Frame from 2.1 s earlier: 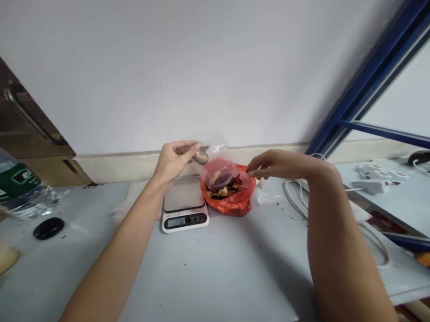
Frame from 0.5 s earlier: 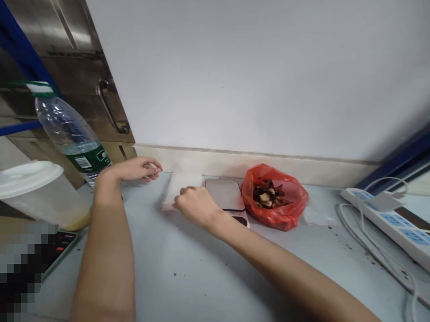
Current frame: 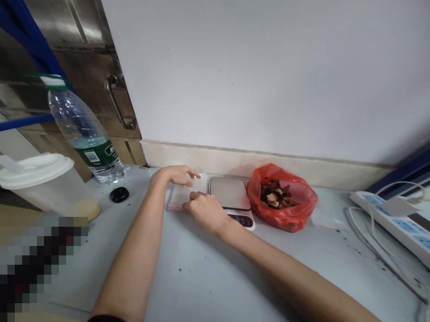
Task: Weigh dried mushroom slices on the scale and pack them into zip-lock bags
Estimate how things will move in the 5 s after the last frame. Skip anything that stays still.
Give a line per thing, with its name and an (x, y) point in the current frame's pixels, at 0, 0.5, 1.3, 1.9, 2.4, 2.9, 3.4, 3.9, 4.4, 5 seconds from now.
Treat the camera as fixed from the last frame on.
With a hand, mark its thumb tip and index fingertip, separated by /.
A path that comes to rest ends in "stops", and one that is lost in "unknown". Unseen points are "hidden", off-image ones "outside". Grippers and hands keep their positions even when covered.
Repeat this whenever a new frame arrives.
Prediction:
clear zip-lock bag: (188, 192) (206, 191) stops
clear zip-lock bag: (331, 216) (331, 216) (331, 216) (323, 196) (336, 169) (284, 166) (264, 166) (260, 174) stops
left hand: (192, 188)/(200, 180) (200, 200)/(203, 176) (309, 212)/(292, 216) (299, 218)/(280, 211) (298, 165)/(275, 183) (268, 151)/(253, 144) (240, 153)/(229, 141) (256, 170)/(245, 170) (251, 182)/(252, 192) (240, 165)/(241, 170)
right hand: (194, 207)/(187, 210) (200, 227)/(190, 227) (304, 193)/(307, 181) (316, 190)/(313, 177) (316, 161)/(307, 134) (274, 168)/(285, 170) (276, 175)/(278, 179) (259, 174)/(263, 175) (261, 179)/(262, 177) (273, 169)/(278, 165)

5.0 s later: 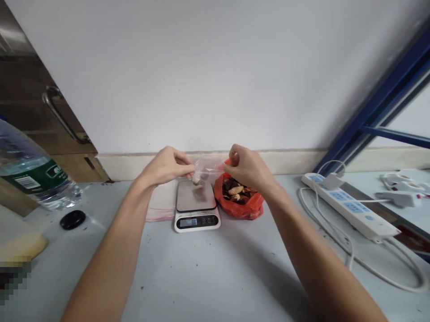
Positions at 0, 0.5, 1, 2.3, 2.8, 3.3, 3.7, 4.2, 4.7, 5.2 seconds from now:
clear zip-lock bag: (205, 179) (219, 166) (230, 161) (252, 153) (222, 147) (148, 168) (149, 200) (154, 202) (155, 203) (155, 206)
left hand: (194, 169)/(196, 174) (208, 151)/(207, 149) (212, 147)/(203, 144) (239, 158)/(231, 147) (213, 154)/(200, 151) (132, 179)/(127, 177) (145, 186)/(147, 184) (164, 202)/(170, 186) (166, 206)/(171, 187) (168, 192)/(171, 177)
right hand: (227, 168)/(229, 164) (228, 179)/(215, 160) (254, 177)/(263, 188) (257, 152)/(260, 155) (239, 160)/(246, 158) (167, 171)/(162, 173) (153, 220)/(154, 221) (159, 220)/(148, 220) (159, 221)/(149, 222) (182, 208)/(180, 216)

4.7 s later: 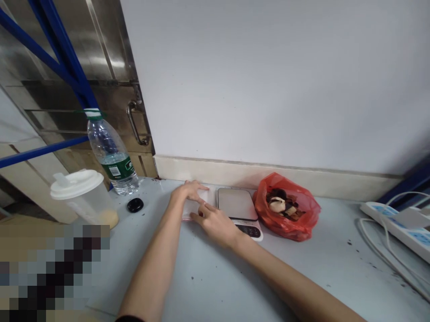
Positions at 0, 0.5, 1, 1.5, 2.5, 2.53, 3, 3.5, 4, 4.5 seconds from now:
clear zip-lock bag: (198, 202) (212, 204) stops
pale rounded mushroom piece: hidden hidden hidden hidden hidden hidden hidden hidden (288, 200) (245, 188)
pale mushroom piece with dark edge: hidden hidden hidden hidden hidden hidden hidden hidden (295, 188) (252, 177)
left hand: (205, 207)/(208, 190) (210, 194)/(211, 181) (243, 193)/(234, 201) (235, 202)/(234, 203) (227, 209)/(225, 204) (227, 209)/(225, 204) (236, 207)/(233, 205) (216, 194)/(209, 194) (218, 194)/(213, 193) (222, 198)/(218, 192)
right hand: (202, 220)/(192, 219) (231, 211)/(227, 219) (276, 194)/(281, 200) (282, 205)/(286, 211) (306, 201)/(292, 191) (306, 201)/(293, 191) (278, 209)/(277, 204) (280, 206)/(271, 210) (299, 196)/(283, 189) (252, 185)/(241, 177)

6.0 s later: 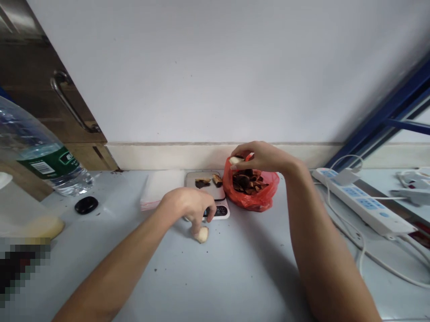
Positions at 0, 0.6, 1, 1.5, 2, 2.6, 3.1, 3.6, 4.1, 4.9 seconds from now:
pale rounded mushroom piece: (202, 234) (204, 189) stops
pale mushroom piece with dark edge: (236, 161) (239, 160) (250, 169) (241, 166) (242, 170) hidden hidden hidden hidden hidden
left hand: (193, 238)/(206, 225) (202, 196)/(207, 191) (186, 189)/(191, 182) (163, 196)/(173, 188) (159, 189)/(170, 184) (163, 189)/(174, 185) (169, 189)/(176, 184) (170, 193)/(176, 183) (175, 193)/(179, 184) (179, 188)/(178, 182)
right hand: (234, 165)/(229, 162) (236, 164)/(232, 162) (250, 173)/(241, 173) (237, 170)/(236, 169) (243, 173)/(237, 171) (244, 180)/(239, 181) (249, 169)/(248, 173) (213, 174)/(209, 175) (241, 175)/(243, 178) (220, 168)/(217, 172)

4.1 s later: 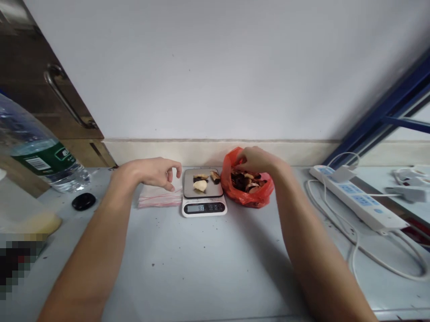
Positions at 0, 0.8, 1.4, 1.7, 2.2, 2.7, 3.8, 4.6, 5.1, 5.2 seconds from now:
clear zip-lock bag: (161, 192) (161, 192) (161, 192) (165, 176) (187, 158) (182, 163) (171, 185) (175, 184) (179, 187) (181, 187)
pale rounded mushroom piece: (200, 185) (200, 185) (200, 185) (200, 185) (200, 185) (200, 185) (200, 181) (201, 176) (200, 179) (195, 178)
dark dried mushroom slice: (200, 178) (200, 178) (200, 178) (200, 178) (200, 178) hidden (195, 179) (193, 176) (191, 181) hidden
brown dried mushroom slice: hidden (214, 169) (208, 186) (208, 186) (208, 186) (208, 186) hidden hidden hidden hidden
left hand: (173, 189)/(176, 181) (177, 185)/(176, 179) (157, 187)/(167, 181) (165, 168)/(172, 159) (187, 144)/(181, 138) (187, 182)/(194, 143) (179, 204)/(178, 169) (184, 198)/(179, 171) (191, 200)/(184, 173) (194, 201)/(186, 174)
right hand: (239, 171)/(240, 175) (218, 165)/(215, 168) (212, 167)/(206, 166) (200, 162)/(188, 160) (197, 158)/(200, 162) (186, 158)/(197, 163) (204, 187)/(194, 178) (204, 182)/(194, 175) (204, 184)/(190, 179) (201, 186)/(188, 178)

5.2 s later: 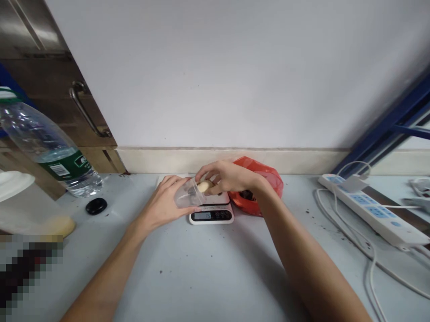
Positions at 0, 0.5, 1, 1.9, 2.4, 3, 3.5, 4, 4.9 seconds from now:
clear zip-lock bag: (189, 194) (193, 189) (193, 192) (209, 199) (212, 209) (211, 208) (217, 203) (324, 166) (310, 200)
pale rounded mushroom piece: (203, 186) hidden hidden (205, 216) (205, 224) (200, 226) (206, 219) (288, 174) hidden
left hand: (202, 208)/(194, 181) (204, 203)/(194, 173) (203, 202)/(194, 174) (200, 184)/(199, 189) (201, 188)/(205, 195) (194, 183)/(193, 196) (200, 182)/(199, 194) (272, 181)/(268, 175) (229, 201)/(233, 194)
right hand: (208, 193)/(196, 185) (217, 186)/(210, 185) (205, 177)/(207, 170) (222, 182)/(232, 176) (203, 188)/(206, 192) (219, 187)/(225, 193) (232, 186)/(243, 186) (314, 169)/(294, 162) (266, 174)/(259, 170)

